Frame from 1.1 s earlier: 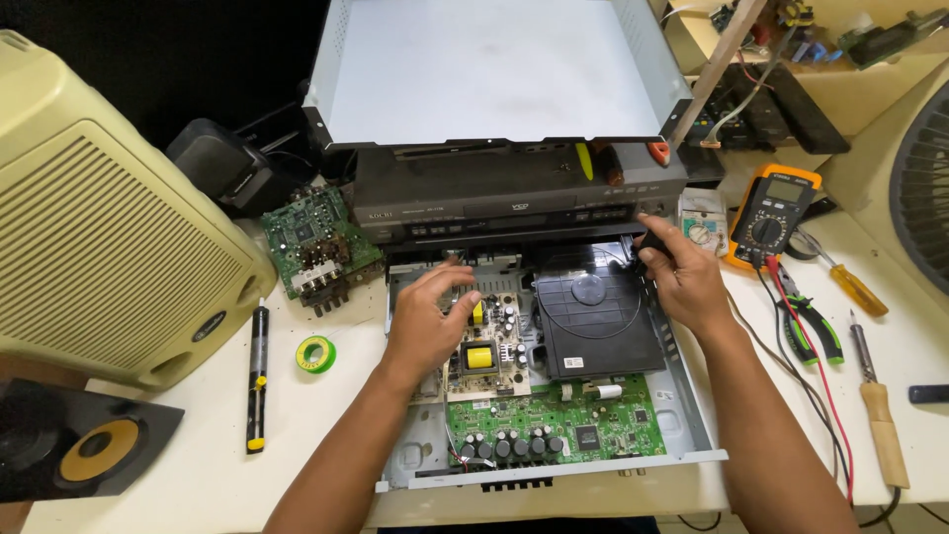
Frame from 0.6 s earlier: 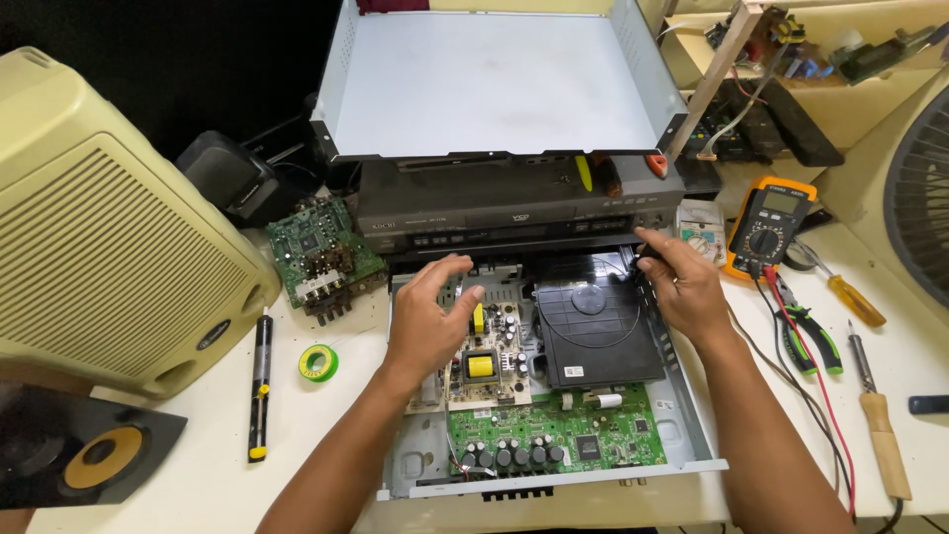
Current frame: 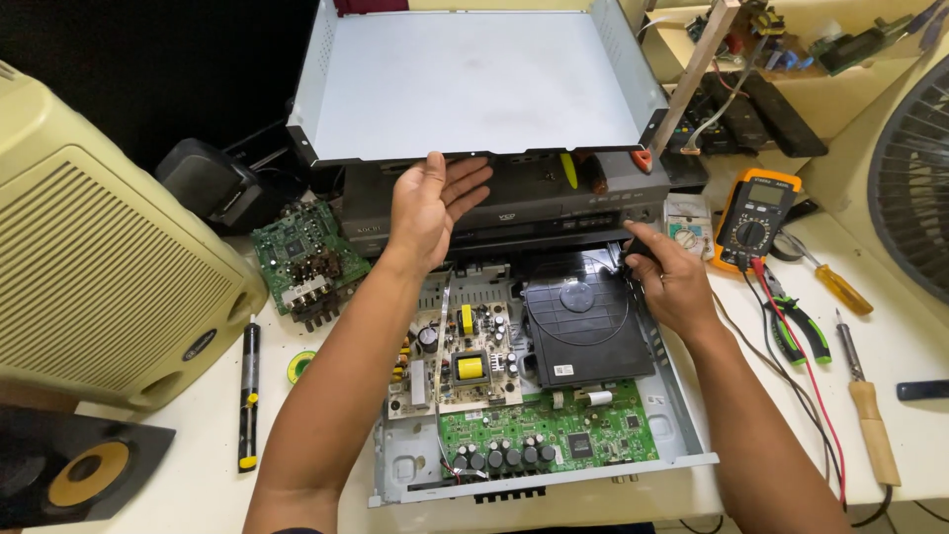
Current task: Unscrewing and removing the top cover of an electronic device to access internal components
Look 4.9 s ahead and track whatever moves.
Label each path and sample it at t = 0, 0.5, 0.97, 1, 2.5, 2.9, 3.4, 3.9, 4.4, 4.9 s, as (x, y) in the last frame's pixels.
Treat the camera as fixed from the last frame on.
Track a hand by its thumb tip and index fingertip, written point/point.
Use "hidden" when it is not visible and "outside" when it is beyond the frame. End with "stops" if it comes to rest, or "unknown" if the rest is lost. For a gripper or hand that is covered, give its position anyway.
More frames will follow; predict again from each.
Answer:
grey metal top cover: (474, 83) (474, 83) (474, 83) (474, 83) (435, 14) (425, 16) (415, 14) (330, 35) (57, 161) (93, 226)
left hand: (433, 151)/(457, 159) (438, 140)/(459, 157) (400, 157)/(387, 165) (367, 130)/(355, 145) (269, 33)/outside (280, 30)/outside (270, 40)/outside (224, 77)/(131, 9) (136, 344)/outside (187, 393)/(73, 443)

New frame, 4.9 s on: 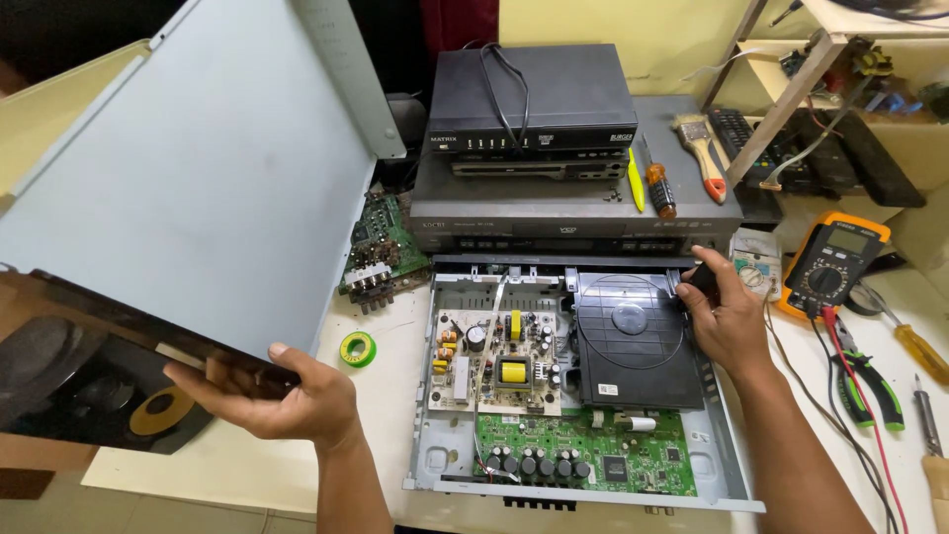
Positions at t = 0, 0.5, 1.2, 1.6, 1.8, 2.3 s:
grey metal top cover: (208, 185) (232, 197) (223, 214) stops
black and yellow desoldering pump: (321, 311) (321, 311) (321, 311) (312, 424) (340, 450) (387, 413)
green solder spool: (357, 349) (357, 349) (357, 349) (357, 349) (378, 350) (377, 350)
left hand: (267, 345)/(173, 372) (289, 343)/(197, 364) (230, 394)/(230, 381) (311, 492)/(306, 478) (329, 527)/(330, 519) (393, 486)/(381, 479)

